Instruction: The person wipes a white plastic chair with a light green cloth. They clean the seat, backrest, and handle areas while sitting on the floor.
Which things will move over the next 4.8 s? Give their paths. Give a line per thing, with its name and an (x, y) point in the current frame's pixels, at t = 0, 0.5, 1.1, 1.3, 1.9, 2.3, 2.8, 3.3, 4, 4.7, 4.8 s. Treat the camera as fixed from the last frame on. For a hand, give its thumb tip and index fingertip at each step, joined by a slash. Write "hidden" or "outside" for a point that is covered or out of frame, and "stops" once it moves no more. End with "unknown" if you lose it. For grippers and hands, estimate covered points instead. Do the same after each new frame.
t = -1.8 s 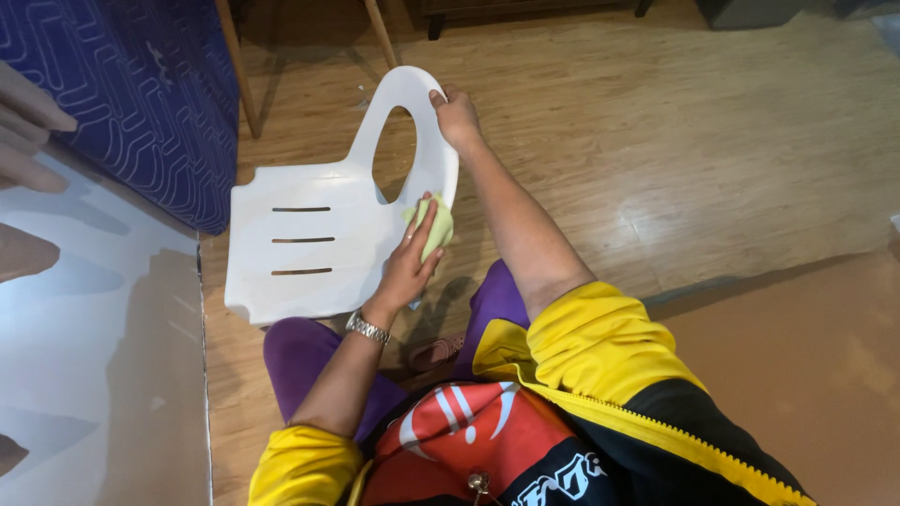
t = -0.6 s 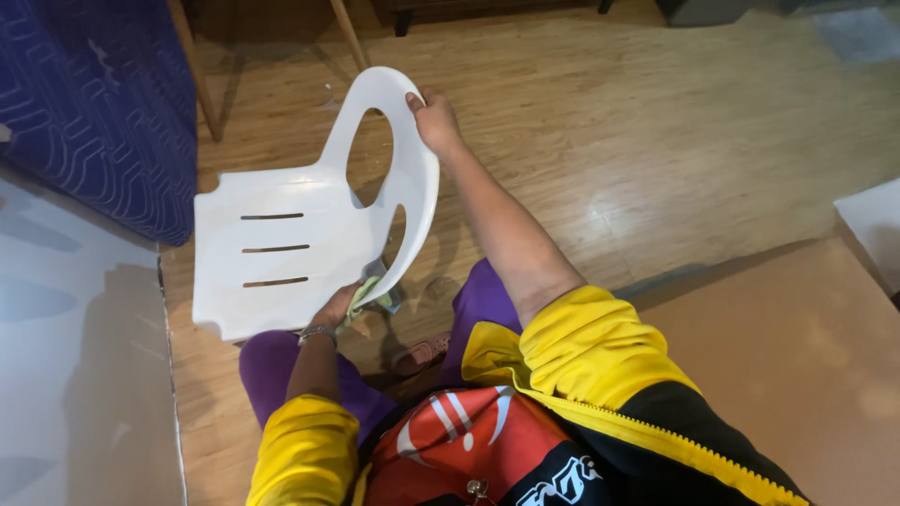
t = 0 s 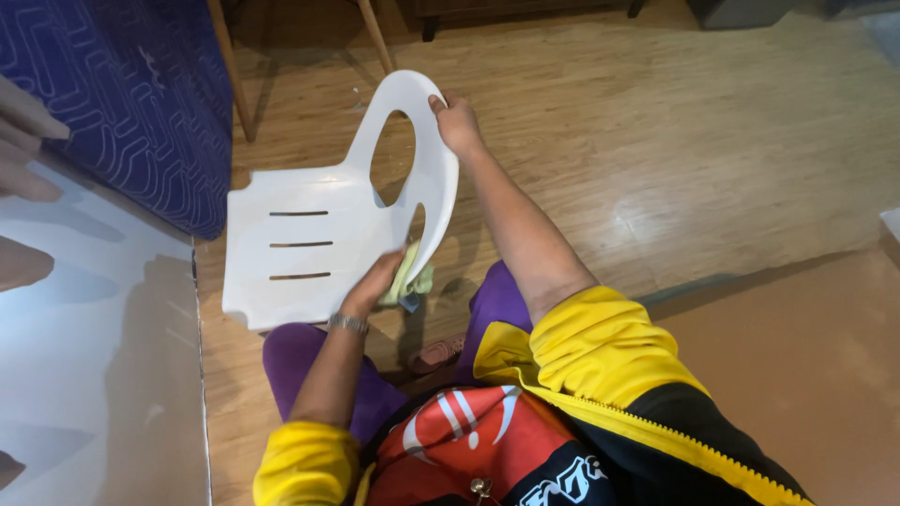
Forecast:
light green cloth: (411, 277) (404, 278) (378, 301) (377, 301) (423, 260) (402, 281) (389, 286) (383, 290) (428, 257) (398, 276) (397, 277)
left hand: (411, 252)/(429, 264) (397, 250)/(415, 269) (373, 284)/(386, 290) (376, 286)/(390, 294) (415, 225)/(428, 241) (399, 261)/(410, 273) (391, 272)/(395, 277) (376, 286)/(383, 289) (415, 206)/(424, 219) (389, 252)/(402, 273) (387, 257)/(403, 271)

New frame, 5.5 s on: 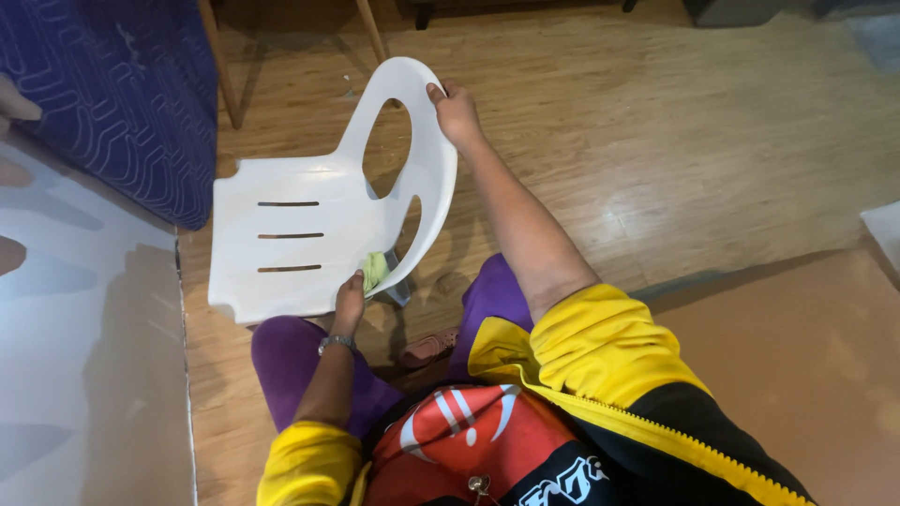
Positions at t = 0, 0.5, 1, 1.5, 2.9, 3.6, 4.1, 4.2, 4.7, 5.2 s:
white plastic chair: (346, 208) (341, 206) (341, 207) (345, 211) (349, 215) (353, 207) (368, 203) (375, 203) (383, 200) (383, 203)
light green cloth: (374, 271) (420, 197) (405, 263) (411, 229) (447, 158) (440, 113) (451, 167) (437, 190) (476, 141) (460, 80)
left hand: (358, 271)/(369, 282) (417, 202)/(413, 171) (389, 241)/(405, 247) (370, 203)/(402, 205) (461, 207)/(444, 173) (435, 241)/(434, 196) (434, 247)/(443, 212) (433, 249)/(441, 220) (435, 248)/(450, 209) (433, 253)/(444, 206)
right hand: (433, 86)/(433, 86) (421, 85)/(424, 84) (423, 86)/(424, 85) (426, 99)/(427, 103) (473, 150)/(472, 127) (423, 117)/(424, 84) (446, 174)/(452, 176) (445, 172)/(441, 176) (473, 161)/(511, 131) (475, 101)/(479, 73)

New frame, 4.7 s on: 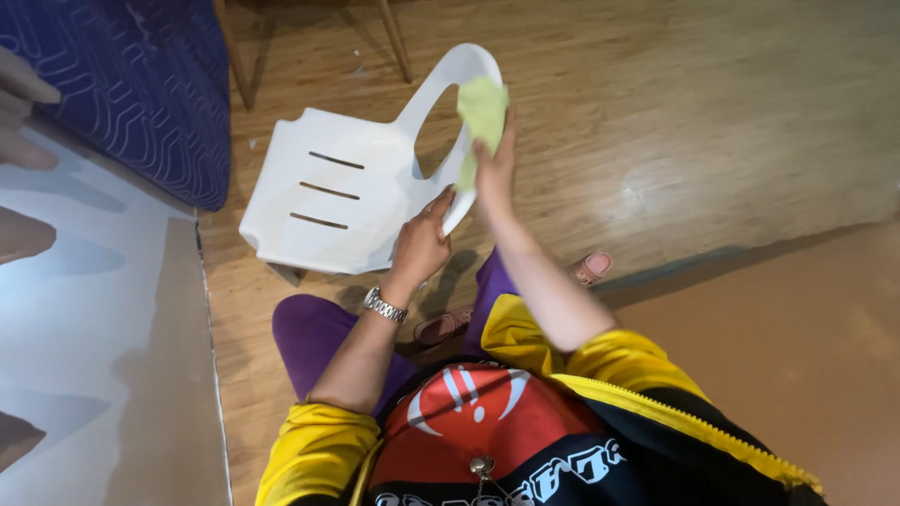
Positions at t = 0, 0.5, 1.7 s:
light green cloth: (481, 119) (463, 53) (444, 200)
left hand: (440, 233)/(455, 192) (438, 237)/(448, 189) (445, 239)/(448, 225)
right hand: (478, 140)/(518, 107) (479, 76)/(484, 45) (424, 223)/(428, 204)

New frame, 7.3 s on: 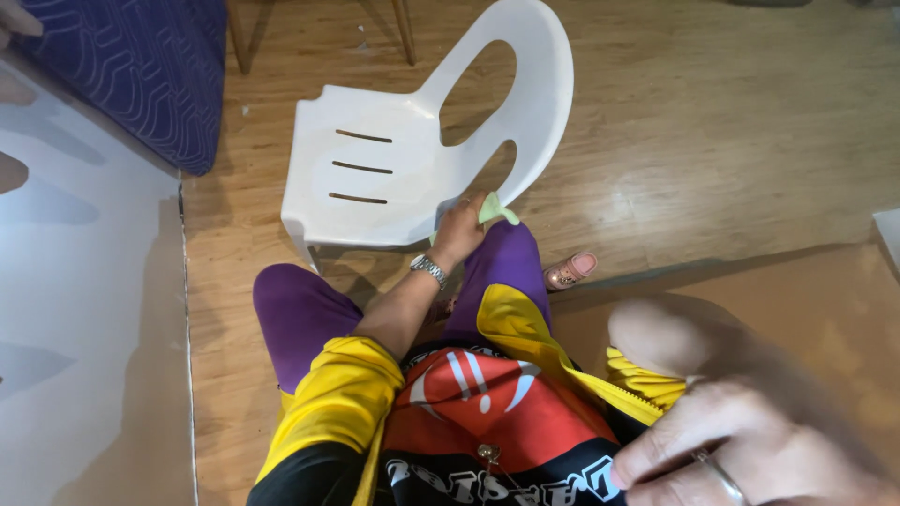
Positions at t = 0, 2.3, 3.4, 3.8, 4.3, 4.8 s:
white plastic chair: (419, 152) (453, 176) (451, 175) (451, 171) (450, 171) (461, 171)
light green cloth: (494, 211) (387, 199) (380, 187) (444, 183) (383, 149) (427, 231)
left hand: (483, 223)/(491, 195) (417, 241)/(402, 213) (380, 203)/(382, 178) (447, 199)/(445, 174) (390, 169)/(386, 142) (429, 251)/(425, 224)

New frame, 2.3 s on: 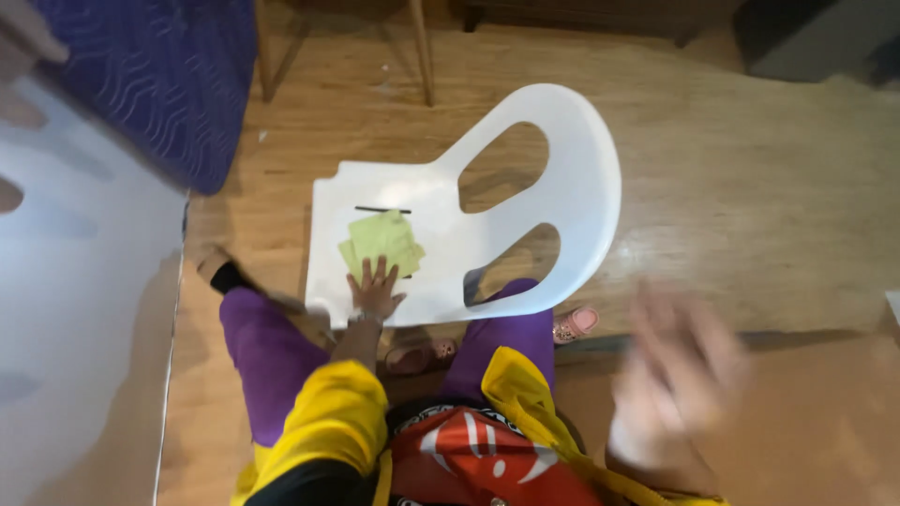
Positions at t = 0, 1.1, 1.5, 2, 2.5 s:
light green cloth: (381, 246) (375, 232) (441, 232) (381, 193) (419, 282)
left hand: (407, 292)/(395, 261) (374, 248)/(378, 223) (443, 249)/(442, 223) (387, 213)/(385, 186) (419, 303)/(418, 274)
right hand: (629, 329)/(638, 310) (584, 213)/(613, 179) (581, 215)/(613, 182) (586, 211)/(615, 177) (591, 213)/(620, 196)

